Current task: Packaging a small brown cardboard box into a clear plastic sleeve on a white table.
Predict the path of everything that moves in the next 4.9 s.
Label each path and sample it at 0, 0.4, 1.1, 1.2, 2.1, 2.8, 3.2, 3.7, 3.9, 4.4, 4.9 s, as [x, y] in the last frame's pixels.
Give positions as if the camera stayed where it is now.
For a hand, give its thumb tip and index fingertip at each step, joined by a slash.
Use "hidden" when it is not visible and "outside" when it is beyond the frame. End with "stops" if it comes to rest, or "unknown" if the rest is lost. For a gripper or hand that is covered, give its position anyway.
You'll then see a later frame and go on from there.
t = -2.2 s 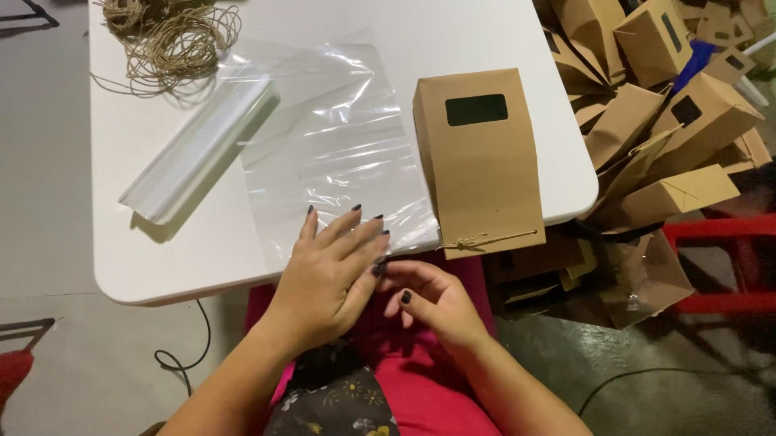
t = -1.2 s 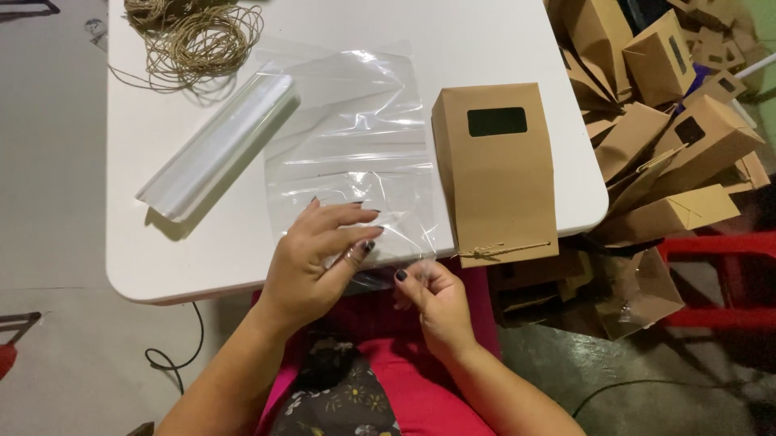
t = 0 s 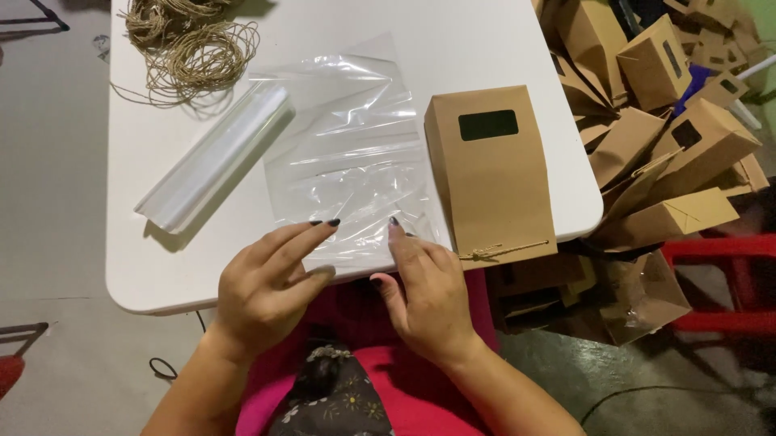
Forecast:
brown cardboard box with window and twine: [492, 176] [492, 176] [492, 176] [492, 176] [519, 176] [447, 306] [465, 255] [429, 239] [438, 243] [442, 236] [435, 221]
clear plastic sleeve: [349, 163] [357, 166] [362, 157] [359, 160] [364, 145] [363, 146] [330, 132] [347, 101] [359, 100] [401, 81] [412, 75]
left hand: [309, 254]/[321, 272] [302, 243]/[332, 240] [320, 234]/[346, 214] [353, 225]/[365, 202] [362, 234]/[384, 198] [362, 225]/[380, 191] [344, 233]/[383, 203] [381, 223]/[389, 181] [398, 216]/[410, 177] [405, 194]/[397, 139] [397, 169]/[377, 189]
right hand: [377, 276]/[391, 232] [391, 259]/[393, 220] [508, 278]/[506, 286] [530, 267]/[528, 272] [557, 237]/[557, 244] [537, 317]/[517, 277] [531, 298]/[529, 265] [523, 287]/[518, 264] [547, 247]/[560, 225] [470, 203]/[492, 158] [467, 197]/[492, 156]

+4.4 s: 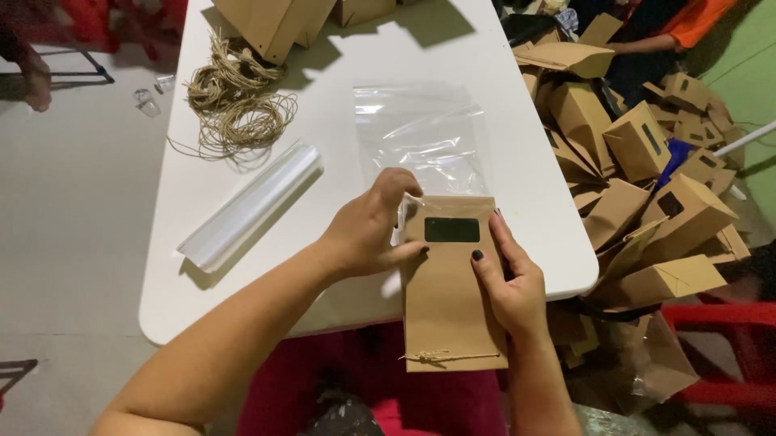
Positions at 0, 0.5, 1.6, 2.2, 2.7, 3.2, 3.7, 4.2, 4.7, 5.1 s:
brown cardboard box with window and twine: [452, 283] [447, 270] [442, 273] [450, 272] [450, 269] [447, 267] [439, 266] [429, 251] [423, 262] [431, 267]
clear plastic sleeve: [420, 151] [428, 146] [427, 168] [442, 168] [449, 179] [448, 203] [440, 204] [425, 200] [427, 205] [433, 211]
left hand: [418, 245]/[414, 197] [412, 223]/[392, 239] [403, 279]/[374, 221] [421, 295]/[407, 233] [419, 291]/[407, 235] [407, 288]/[403, 268] [402, 291]/[389, 229] [392, 289]/[396, 250] [366, 270]/[364, 242] [372, 264]/[372, 257]
right hand: [476, 256]/[495, 217] [474, 250]/[495, 216] [466, 259]/[482, 236] [477, 279]/[495, 237] [477, 296]/[487, 257] [477, 296]/[493, 266] [450, 383]/[502, 274] [461, 338]/[469, 272] [463, 328]/[476, 290] [478, 330]/[484, 304]

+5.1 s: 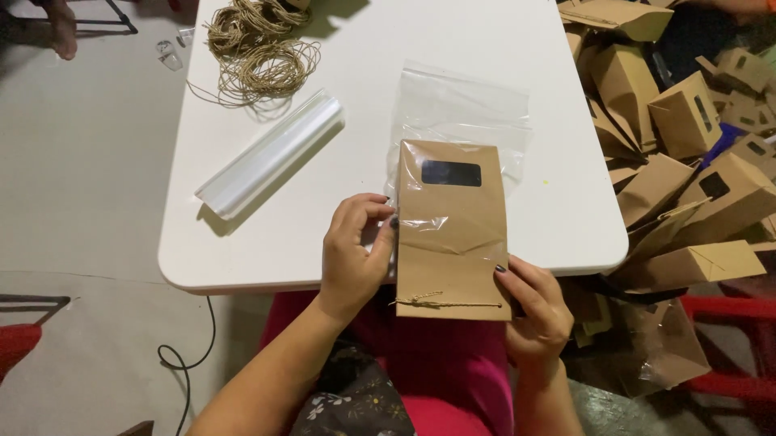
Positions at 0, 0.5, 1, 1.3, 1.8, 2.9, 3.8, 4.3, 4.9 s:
brown cardboard box with window and twine: [452, 228] [455, 222] [461, 224] [447, 221] [437, 226] [437, 194] [433, 195] [447, 199] [458, 210]
clear plastic sleeve: [458, 170] [438, 177] [445, 175] [440, 177] [439, 180] [437, 184] [431, 186] [438, 195] [456, 207]
left hand: [390, 222]/[391, 214] [385, 260]/[391, 239] [381, 282]/[371, 256] [396, 310]/[387, 280] [402, 308]/[374, 257] [370, 272]/[378, 259] [360, 261]/[363, 242] [408, 367]/[413, 358] [397, 303]/[397, 328]
right hand: [495, 297]/[504, 271] [500, 272]/[500, 268] [524, 281]/[523, 267] [489, 278]/[503, 261] [466, 319]/[498, 268] [427, 300]/[429, 289] [410, 277]/[402, 254] [416, 277]/[423, 246] [447, 290]/[440, 271]

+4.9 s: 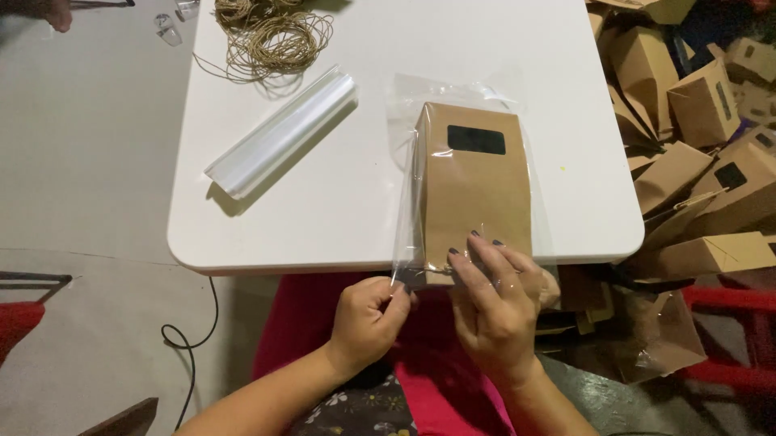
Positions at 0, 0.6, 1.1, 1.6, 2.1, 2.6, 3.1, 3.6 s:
brown cardboard box with window and twine: [475, 194] [466, 190] [451, 184] [459, 170] [459, 158] [459, 177] [459, 177] [458, 207]
clear plastic sleeve: [470, 191] [466, 199] [452, 191] [458, 180] [459, 181] [453, 190] [455, 209] [449, 228]
left hand: [406, 288]/[406, 314] [438, 322]/[418, 338] [488, 294]/[501, 280] [458, 305]/[499, 274] [434, 324]/[447, 288] [399, 248]/[363, 198] [378, 281]/[381, 272] [407, 315]/[400, 322]
right hand: [459, 276]/[453, 257] [455, 266]/[443, 251] [431, 262]/[432, 240] [436, 250]/[438, 228] [437, 273]/[440, 227] [553, 258]/[546, 252] [511, 294]/[507, 298] [492, 309]/[486, 318]

